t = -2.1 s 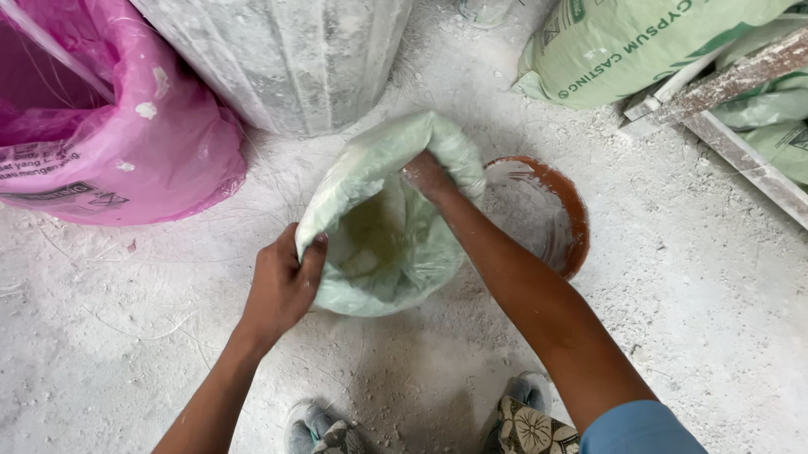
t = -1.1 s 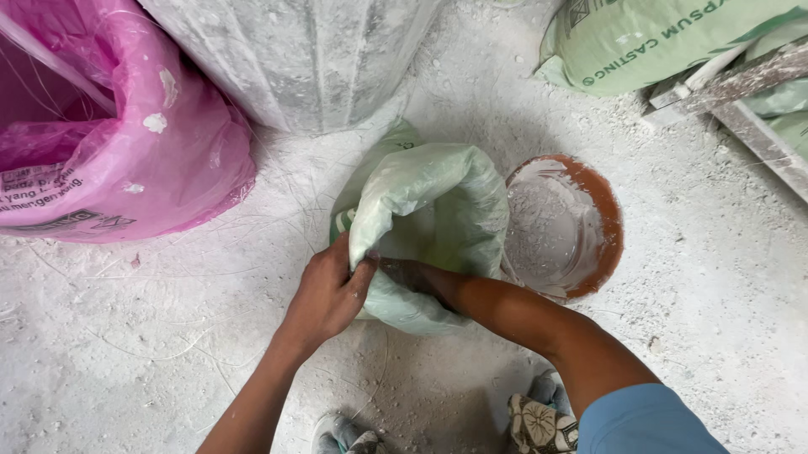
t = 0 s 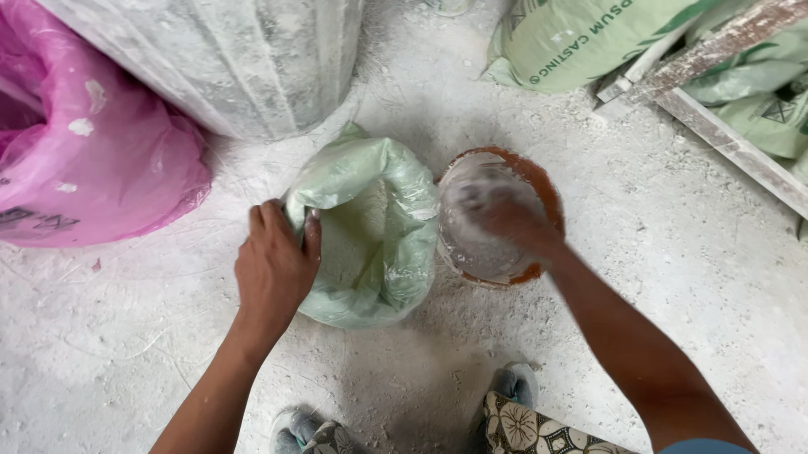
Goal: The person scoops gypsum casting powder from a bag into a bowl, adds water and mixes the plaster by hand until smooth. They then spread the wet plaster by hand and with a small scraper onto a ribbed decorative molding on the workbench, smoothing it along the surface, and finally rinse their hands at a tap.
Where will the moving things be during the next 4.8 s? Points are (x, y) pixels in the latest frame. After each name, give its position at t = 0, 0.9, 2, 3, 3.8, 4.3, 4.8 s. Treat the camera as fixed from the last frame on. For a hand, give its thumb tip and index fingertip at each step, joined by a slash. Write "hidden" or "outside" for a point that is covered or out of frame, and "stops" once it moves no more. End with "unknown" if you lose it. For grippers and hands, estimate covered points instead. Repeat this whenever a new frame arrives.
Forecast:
small open green bag of gypsum powder: (364, 232) (352, 226) (348, 242) (356, 242) (369, 252) (367, 253) (335, 245)
left hand: (313, 218)/(282, 214) (313, 241)/(305, 234) (273, 193)/(262, 179) (301, 205)/(276, 188) (327, 239)/(318, 231) (312, 234)/(309, 225) (268, 196)/(262, 191)
right hand: (445, 203)/(445, 203) (337, 188)/(344, 178) (478, 203)/(458, 201) (470, 193)/(475, 201) (316, 256)/(318, 261) (308, 292)/(308, 300) (457, 212)/(445, 225)

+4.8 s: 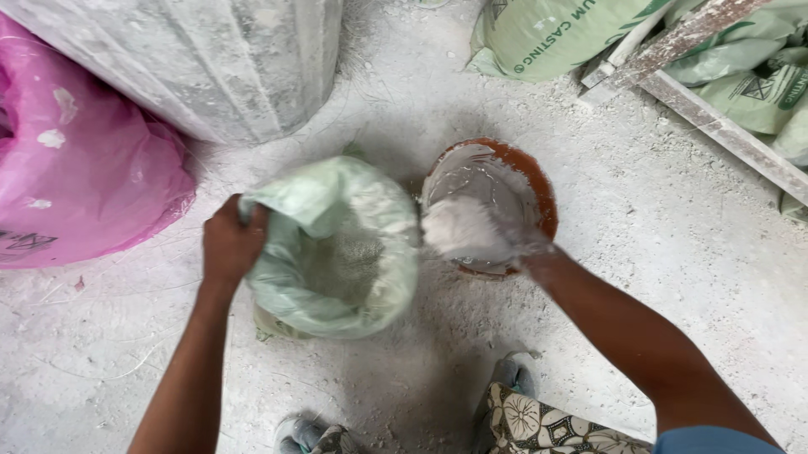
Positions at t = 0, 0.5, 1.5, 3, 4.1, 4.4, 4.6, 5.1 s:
small open green bag of gypsum powder: (332, 248) (371, 253) (327, 228) (347, 229) (299, 206) stops
orange plaster mixing bowl: (489, 208) (489, 208) (489, 208) (489, 208) (487, 208) (485, 211) (503, 243) outside
left hand: (261, 204)/(253, 198) (334, 233)/(329, 207) (288, 225)/(222, 187) (414, 333)/(422, 305) (448, 258)/(440, 259) (451, 255)/(438, 256) (446, 287)/(432, 293) outside
right hand: (453, 207)/(442, 221) (494, 195)/(496, 203) (381, 160)/(400, 129) (447, 201)/(432, 207) (502, 177)/(501, 158) (511, 166)/(522, 168) (538, 211)/(549, 217) outside

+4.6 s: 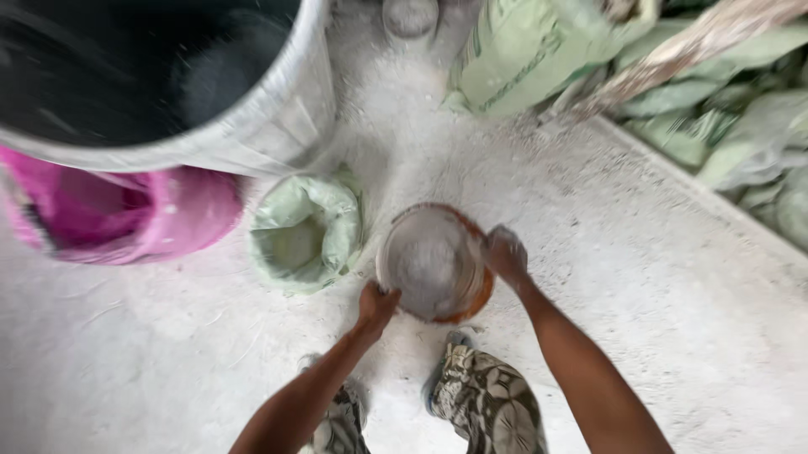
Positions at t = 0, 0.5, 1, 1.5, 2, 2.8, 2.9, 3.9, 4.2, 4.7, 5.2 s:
orange plaster mixing bowl: (434, 262) (561, 421) outside outside outside outside outside hidden hidden hidden hidden
bunch of white fiber strands: hidden hidden hidden hidden hidden hidden hidden hidden (302, 96) outside outside
left hand: (401, 286)/(394, 289) (432, 434)/(419, 440) outside outside outside (458, 118)/(443, 136) (401, 144)/(393, 162) (324, 94)/(271, 80) (301, 113)/(304, 112) (190, 25)/(174, 17) outside
right hand: (477, 232)/(487, 236) (630, 351)/(651, 361) outside outside outside outside (517, 11)/(495, 12) outside (324, 14)/(309, 4) outside outside

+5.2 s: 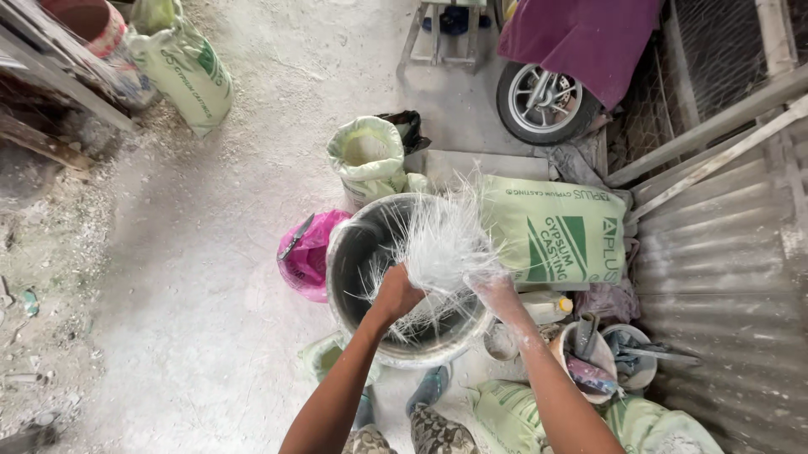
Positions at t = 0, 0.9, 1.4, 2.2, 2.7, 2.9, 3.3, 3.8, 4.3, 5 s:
bunch of white fiber strands: (442, 250) (454, 228) (449, 225) (435, 245) (430, 248) (434, 246) (437, 249) (424, 245) (424, 253) (430, 250)
left hand: (430, 287)/(430, 265) (437, 254)/(436, 238) (426, 257)/(434, 249) (421, 264)/(425, 255) (420, 255)/(425, 252) (427, 265)/(429, 240) (439, 262)/(439, 251) (431, 249)/(432, 240) (423, 250)/(424, 236) (439, 255)/(438, 243)
right hand: (463, 273)/(464, 260) (474, 251)/(472, 235) (475, 239)/(471, 230) (467, 246)/(465, 224) (459, 265)/(459, 238) (460, 269)/(461, 238) (468, 276)/(462, 245) (467, 282)/(459, 256) (469, 282)/(463, 269) (480, 285)/(474, 271)

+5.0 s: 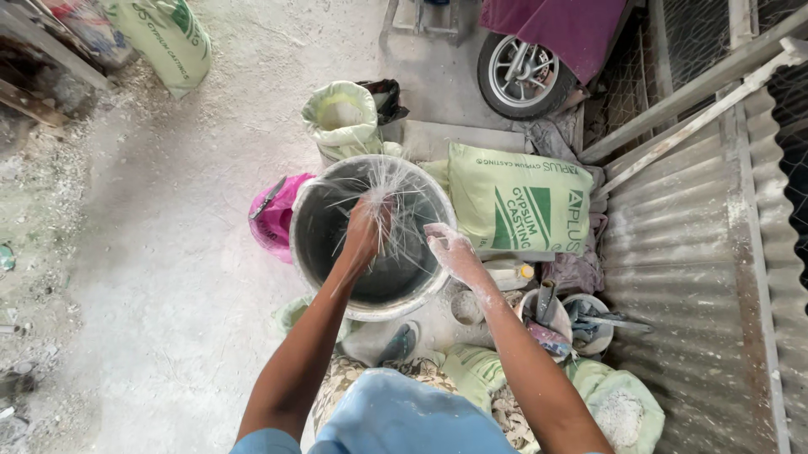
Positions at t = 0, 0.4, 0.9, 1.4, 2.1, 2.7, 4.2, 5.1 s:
left hand: (388, 206)/(389, 196) (390, 195)/(389, 203) (429, 286)/(418, 288) outside outside outside outside outside
right hand: (432, 240)/(428, 228) (437, 232)/(433, 222) (485, 367)/(486, 354) outside outside outside outside outside

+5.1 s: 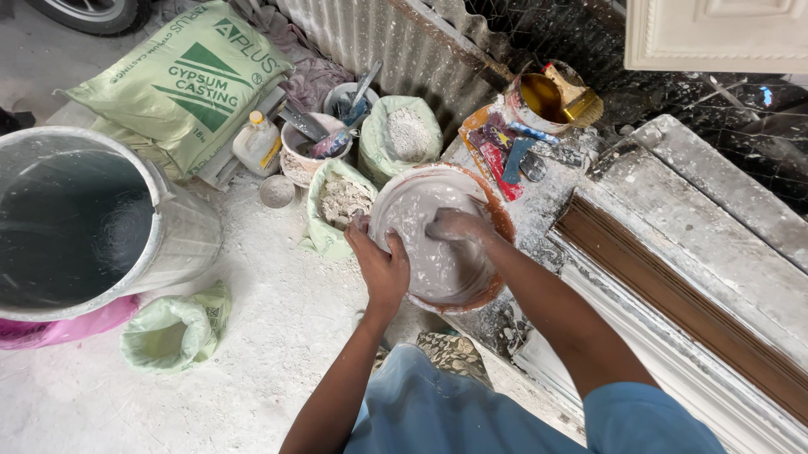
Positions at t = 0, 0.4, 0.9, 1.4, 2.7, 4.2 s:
right hand: (432, 236)/(436, 234) (407, 248)/(412, 252) (431, 254)/(422, 224) (437, 260)/(437, 248) (448, 258)/(448, 253) (447, 256)/(451, 255)

